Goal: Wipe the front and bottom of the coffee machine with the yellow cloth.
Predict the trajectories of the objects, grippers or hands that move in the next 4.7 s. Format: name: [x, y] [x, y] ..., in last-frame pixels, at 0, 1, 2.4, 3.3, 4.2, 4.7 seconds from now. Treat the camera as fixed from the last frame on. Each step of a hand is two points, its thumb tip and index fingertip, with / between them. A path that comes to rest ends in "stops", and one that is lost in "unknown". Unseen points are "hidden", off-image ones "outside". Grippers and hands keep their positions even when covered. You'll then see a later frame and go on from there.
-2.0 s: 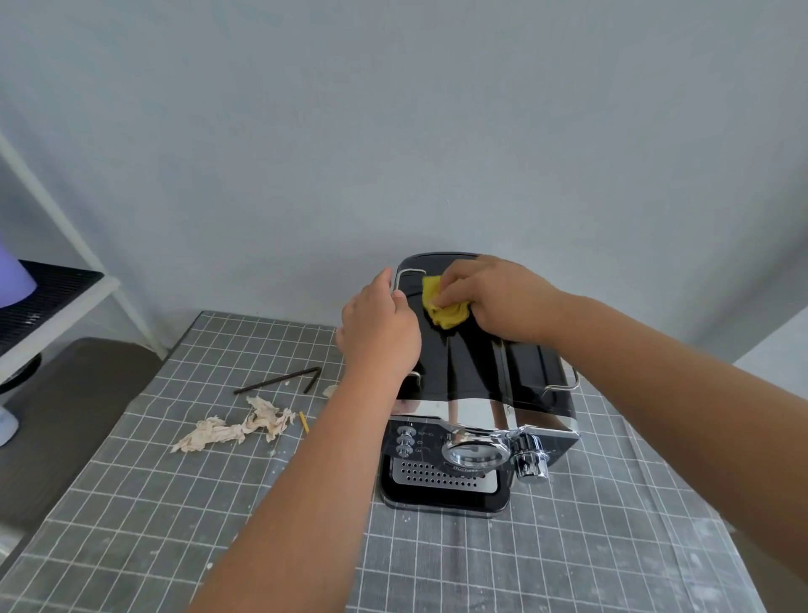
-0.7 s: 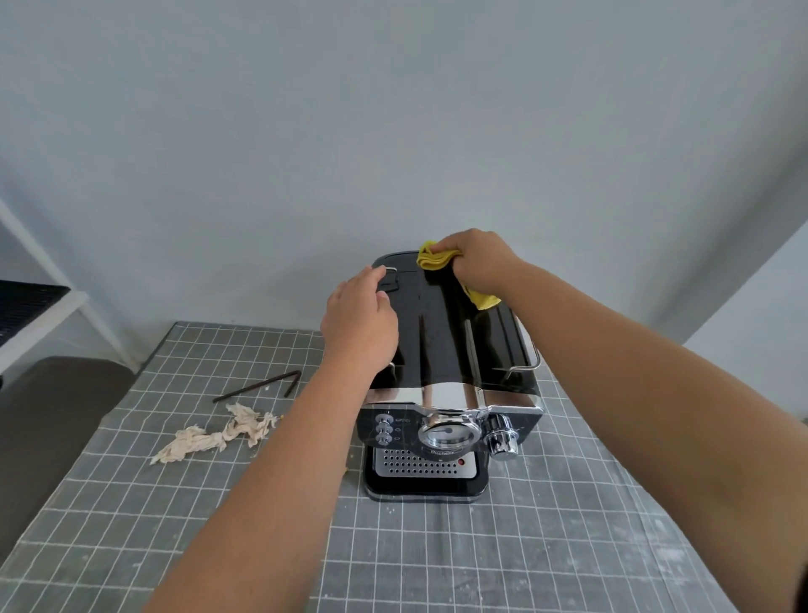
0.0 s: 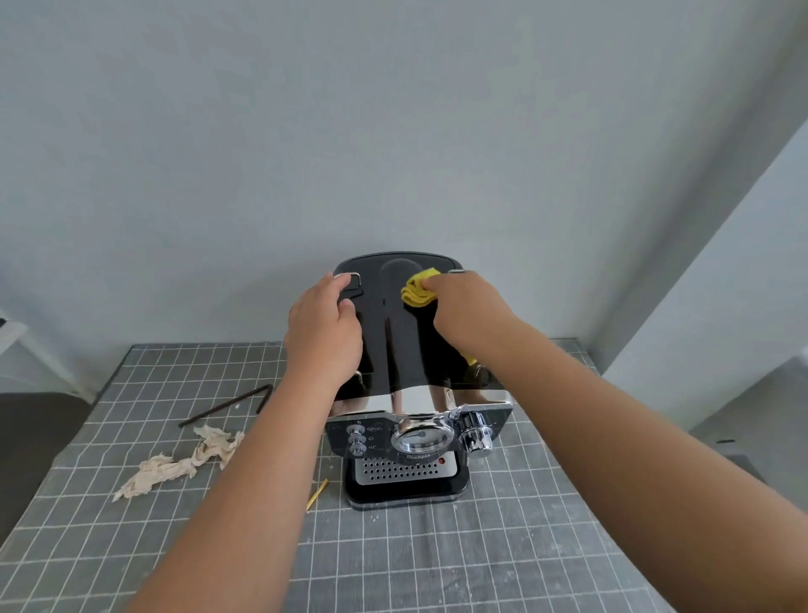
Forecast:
yellow cloth: [423, 291] [438, 359] [499, 356] [564, 462] [451, 503] [416, 598]
left hand: [338, 298]/[347, 271] [338, 298]/[349, 272] [339, 302]/[350, 278] [424, 348]/[427, 313] [427, 503]/[454, 484] [348, 547]/[343, 517]
right hand: [453, 304]/[431, 291] [474, 347]/[454, 359] [538, 370]/[491, 337] [583, 441]/[579, 407] [489, 495]/[476, 477] [458, 529]/[468, 511]

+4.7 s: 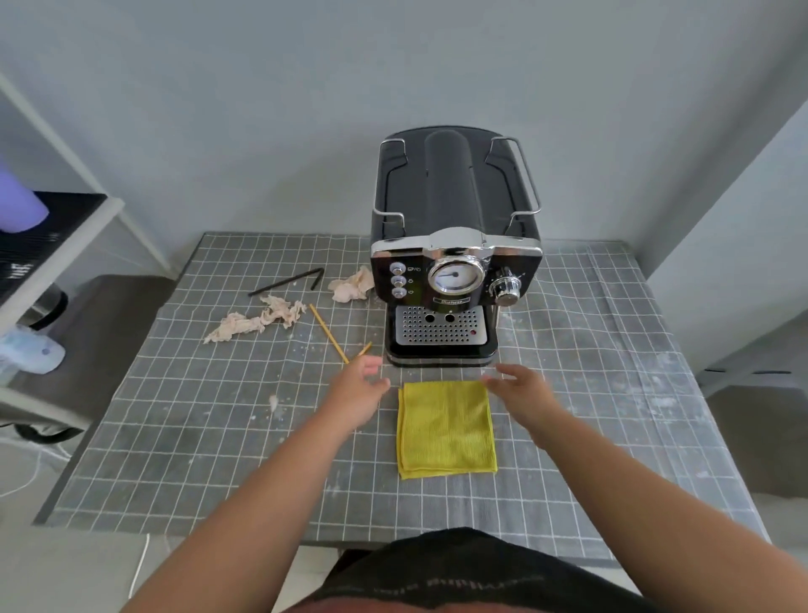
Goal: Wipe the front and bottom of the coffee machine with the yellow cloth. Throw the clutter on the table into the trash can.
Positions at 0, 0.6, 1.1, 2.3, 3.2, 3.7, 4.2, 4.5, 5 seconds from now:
long crumpled tissue: [256, 320] [256, 320] [266, 314] [318, 347] outside outside outside stops
crumpled tissue wad: [352, 286] [352, 286] [352, 286] [367, 359] outside outside outside stops
left hand: [388, 378]/[385, 360] [292, 361]/[291, 347] [245, 337]/[250, 303] [286, 338]/[304, 329] outside outside outside outside [450, 432]/[465, 432]
right hand: [482, 376]/[493, 369] [375, 361]/[372, 356] [338, 313]/[332, 276] [346, 342]/[338, 336] outside outside outside outside [523, 481]/[513, 468]

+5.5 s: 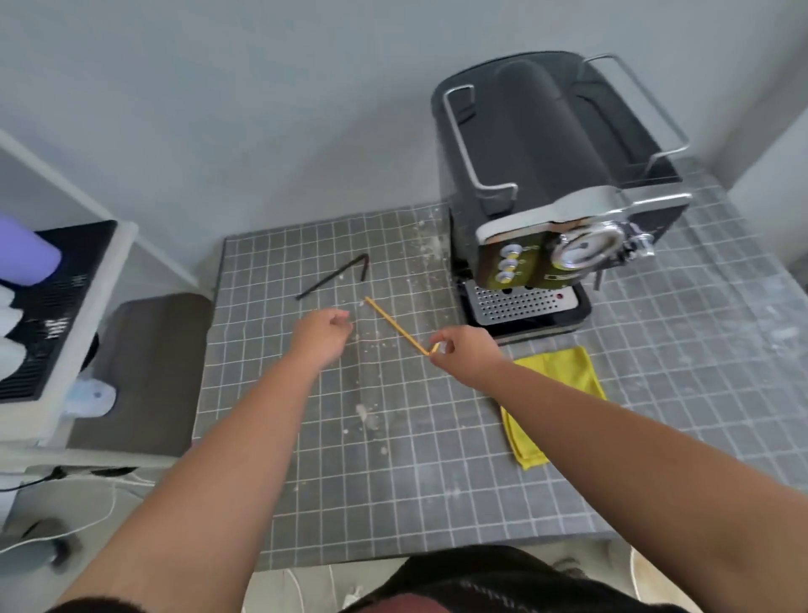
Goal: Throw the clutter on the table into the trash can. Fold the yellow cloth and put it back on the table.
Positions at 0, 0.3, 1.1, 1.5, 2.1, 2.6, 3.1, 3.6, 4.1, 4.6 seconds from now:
black bent straw: [337, 273] [343, 269] [366, 269] [435, 317] [713, 491] [738, 596] [684, 585] [662, 568] stops
yellow bent straw: [401, 330] [397, 327] [408, 339] [469, 373] outside outside outside outside hidden hidden
left hand: [348, 321]/[350, 313] [326, 294]/[325, 283] [349, 303]/[348, 292] [421, 355]/[428, 345] [719, 497]/[745, 503] outside [777, 607]/outside [782, 601]/[783, 604] [756, 470]/[785, 466] [542, 410]/[493, 368]
right hand: [432, 353]/[429, 343] [412, 341]/[418, 334] [421, 359]/[432, 356] [495, 386]/[493, 372] outside outside outside outside [797, 493]/[777, 477] [597, 397]/[604, 376]

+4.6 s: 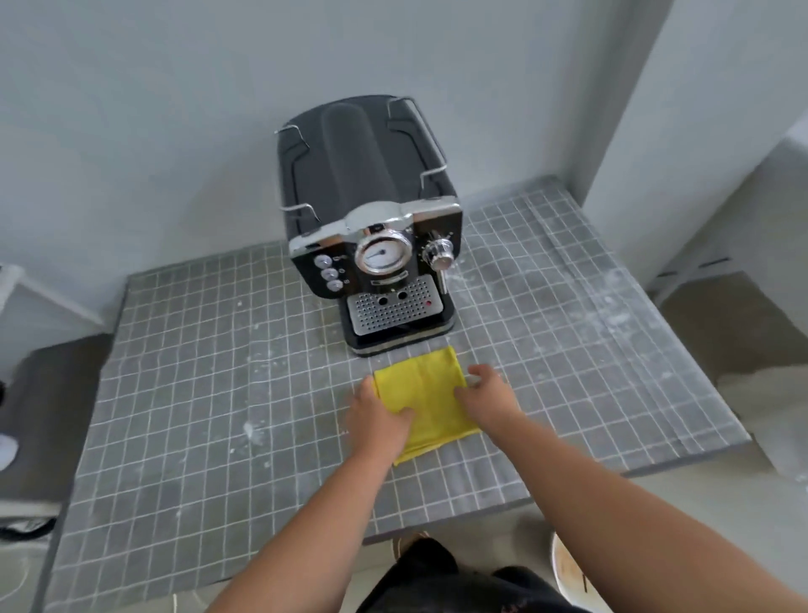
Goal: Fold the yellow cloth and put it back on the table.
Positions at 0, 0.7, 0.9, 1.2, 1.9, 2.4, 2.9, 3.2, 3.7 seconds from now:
yellow cloth: [425, 402] [426, 408] [447, 372] [430, 362] [193, 473] [126, 531] [127, 540] [140, 533] [129, 535]
left hand: [411, 407]/[370, 374] [406, 402]/[405, 403] [419, 383]/[443, 398] [403, 359]/[433, 359] [140, 489]/[136, 476] [68, 536]/[88, 512] [79, 515]/[77, 504] [85, 518]/[94, 500] [117, 529]/[103, 494]
right hand: [456, 389]/[468, 371] [437, 383]/[442, 378] [436, 363]/[442, 357] [428, 332]/[421, 335] [213, 445]/[209, 448] [138, 514]/[139, 492] [147, 485]/[162, 488] [163, 482]/[173, 472] [135, 523]/[147, 474]

